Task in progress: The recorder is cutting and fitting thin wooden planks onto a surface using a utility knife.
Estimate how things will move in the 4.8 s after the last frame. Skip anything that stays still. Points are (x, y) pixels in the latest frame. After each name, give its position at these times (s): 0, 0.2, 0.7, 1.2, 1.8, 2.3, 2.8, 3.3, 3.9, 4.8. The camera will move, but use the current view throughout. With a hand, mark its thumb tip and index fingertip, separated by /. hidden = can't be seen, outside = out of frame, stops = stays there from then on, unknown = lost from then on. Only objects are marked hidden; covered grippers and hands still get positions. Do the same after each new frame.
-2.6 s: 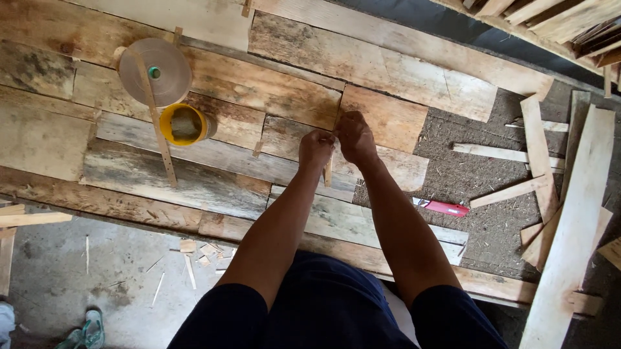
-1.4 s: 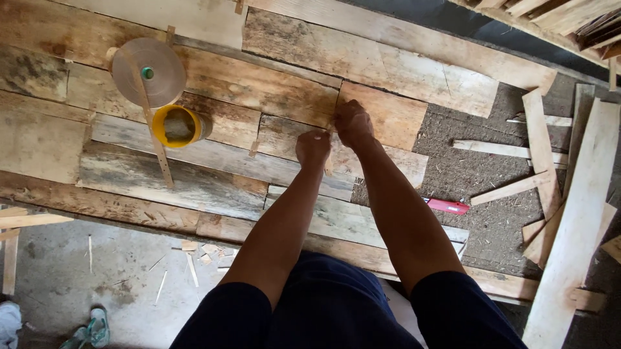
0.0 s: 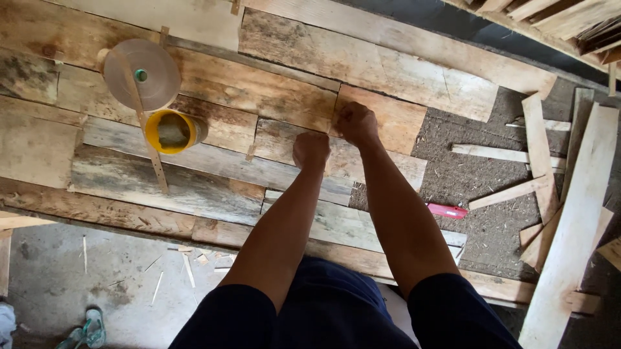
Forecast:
short strip of brown paper tape: (330, 139) (330, 136) (325, 152) stops
left hand: (321, 141)/(317, 144) (327, 134)/(318, 146) (327, 134)/(317, 151) (325, 136)/(323, 151) (333, 134)/(323, 148) (321, 136)/(322, 143) (314, 126)/(324, 134) (327, 131)/(324, 142) (323, 133)/(320, 146) (322, 135)/(322, 135)
right hand: (339, 118)/(342, 115) (333, 121)/(342, 117) (332, 124)/(342, 120) (328, 130)/(338, 108) (329, 131)/(335, 109) (332, 116)/(338, 109) (329, 122)/(338, 108) (334, 125)/(338, 106) (353, 113)/(352, 109) (437, 212)/(436, 205)

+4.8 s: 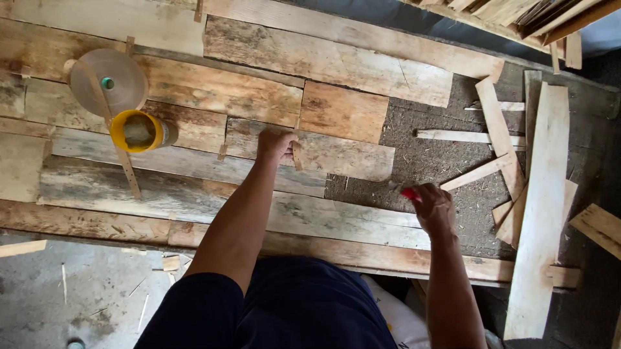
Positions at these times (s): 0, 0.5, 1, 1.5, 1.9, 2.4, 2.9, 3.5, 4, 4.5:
red utility knife: (408, 193) (334, 139) (313, 134) (310, 134) (308, 132) (306, 131) (397, 156) (409, 174) stops
short strip of brown paper tape: (296, 151) (298, 152) (294, 153) (295, 153) (296, 153) (296, 152) (292, 153) (280, 148) stops
left hand: (295, 136)/(295, 136) (295, 136)/(294, 139) (298, 136)/(295, 142) (295, 137)/(296, 139) (292, 139)/(293, 141) (293, 138)/(292, 140) (285, 132)/(289, 138) (268, 126)/(276, 138) (263, 122)/(275, 133) (268, 130)/(276, 133)
right hand: (411, 195)/(409, 189) (334, 141)/(331, 139) (315, 143)/(313, 128) (313, 140)/(311, 127) (311, 137)/(311, 126) (310, 135)/(311, 127) (397, 158)/(399, 160) (327, 148)/(340, 154) (289, 131)/(300, 128) (288, 127)/(286, 122)

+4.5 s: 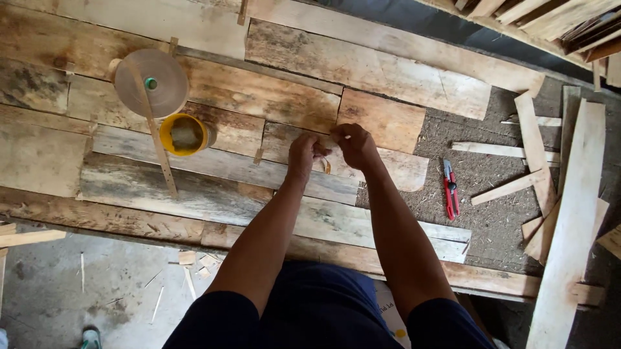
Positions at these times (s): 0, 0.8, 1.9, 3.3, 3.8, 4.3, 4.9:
short strip of brown paper tape: (325, 153) (328, 145) (345, 104) stops
left hand: (312, 136)/(320, 139) (329, 148)/(322, 144) (344, 109)/(337, 122) (341, 113)/(334, 126) (339, 114)/(328, 124) (338, 117)/(328, 125) (322, 98)/(339, 113)
right hand: (336, 135)/(334, 130) (332, 138)/(334, 138) (350, 91)/(352, 91) (348, 88)/(349, 89) (349, 90)/(359, 77) (345, 94)/(362, 83) (346, 100)/(355, 80)

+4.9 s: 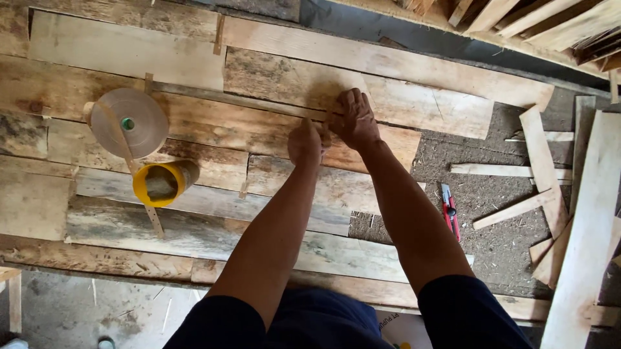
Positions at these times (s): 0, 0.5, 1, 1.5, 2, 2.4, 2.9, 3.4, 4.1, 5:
red utility knife: (449, 210) (449, 210) (449, 210) (449, 214) (453, 217) (370, 153) (345, 133) (341, 132) (453, 180) (469, 200)
short strip of brown paper tape: (327, 123) (329, 124) (328, 121) (325, 127) (326, 125) (326, 128) (327, 129) (326, 125) (323, 145) (304, 221)
left hand: (306, 117)/(325, 131) (325, 126)/(326, 137) (325, 127)/(323, 138) (314, 120)/(322, 133) (326, 132)/(325, 134) (323, 133)/(323, 133) (324, 132)/(324, 133) (324, 132)/(324, 131) (313, 124)/(320, 131) (304, 227)/(300, 218)
right hand: (330, 121)/(339, 99) (338, 121)/(337, 103) (356, 121)/(360, 110) (428, 224)/(445, 215) (449, 220)/(456, 225) (375, 155)/(379, 152) (354, 134)/(354, 128) (350, 134)/(350, 130) (456, 192)/(466, 191) (306, 225)/(306, 221)

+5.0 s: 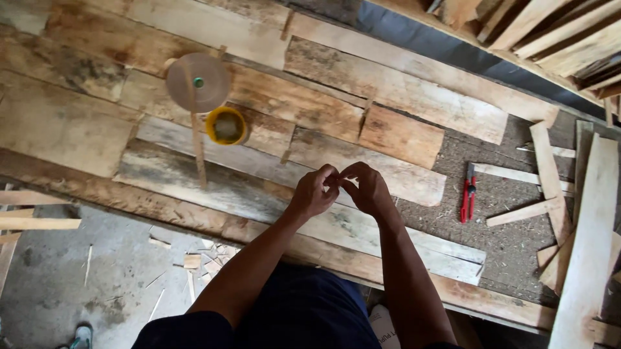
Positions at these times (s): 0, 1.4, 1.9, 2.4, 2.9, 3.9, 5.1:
short strip of brown paper tape: (340, 179) (343, 165) (302, 88) (286, 82) stops
left hand: (338, 185)/(336, 177) (312, 117)/(295, 92) (312, 118)/(293, 90) (312, 114)/(288, 89) (312, 115)/(292, 92) (310, 117)/(293, 95) (312, 120)/(292, 92)
right hand: (341, 182)/(341, 179) (352, 164)/(352, 162) (309, 83)/(308, 84) (293, 72)/(291, 69) (295, 72)/(294, 71) (290, 75)/(292, 75) (295, 64)/(304, 62)

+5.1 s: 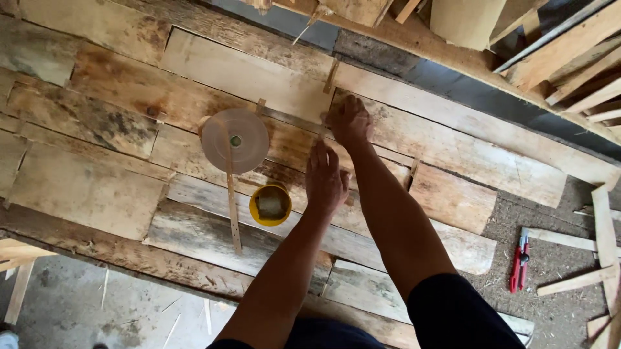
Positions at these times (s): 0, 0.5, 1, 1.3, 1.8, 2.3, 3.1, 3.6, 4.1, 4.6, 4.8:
left hand: (349, 174)/(331, 144) (350, 172)/(329, 150) (348, 173)/(328, 154) (341, 171)/(328, 156) (336, 172)/(327, 153) (337, 173)/(328, 154) (326, 168)/(321, 145) (349, 179)/(333, 159) (410, 229)/(409, 200) (412, 226)/(405, 197) (415, 229)/(406, 198)
right hand: (333, 106)/(342, 104) (321, 135)/(340, 101) (335, 102)/(347, 108) (322, 108)/(341, 105) (324, 135)/(339, 105) (330, 100)/(346, 100) (339, 147)/(351, 119) (424, 304)/(440, 294) (437, 242)/(448, 236) (413, 165)/(419, 164) (403, 171)/(419, 161)

